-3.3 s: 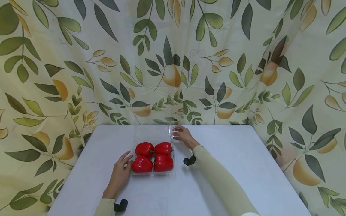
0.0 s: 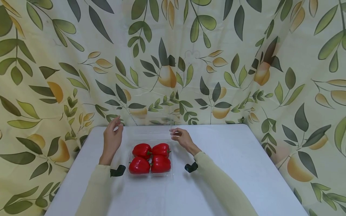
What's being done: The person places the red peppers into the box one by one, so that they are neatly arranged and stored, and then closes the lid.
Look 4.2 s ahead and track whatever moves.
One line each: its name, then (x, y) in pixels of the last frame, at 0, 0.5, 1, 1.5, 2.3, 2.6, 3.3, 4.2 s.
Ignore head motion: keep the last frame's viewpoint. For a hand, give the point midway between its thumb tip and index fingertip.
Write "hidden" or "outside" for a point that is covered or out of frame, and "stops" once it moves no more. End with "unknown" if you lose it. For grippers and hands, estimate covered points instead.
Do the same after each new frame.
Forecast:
clear plastic clamshell box: (151, 147) (151, 147) (150, 148) (150, 150) (150, 153) (149, 154) (150, 151) (152, 147)
left hand: (127, 120) (131, 120) (131, 123) (130, 128) (128, 135) (129, 138) (131, 143) (135, 148)
right hand: (178, 136) (178, 136) (181, 131) (181, 128) (178, 136) (177, 138) (178, 142) (179, 145)

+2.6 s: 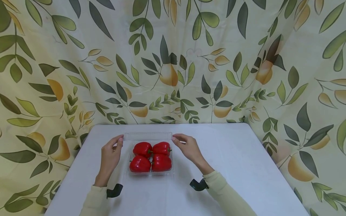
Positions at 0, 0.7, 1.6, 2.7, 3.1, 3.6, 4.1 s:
clear plastic clamshell box: (150, 153) (151, 150) (153, 146) stops
left hand: (129, 137) (132, 142) (136, 147) (136, 154) stops
right hand: (178, 137) (179, 141) (180, 144) (181, 152) stops

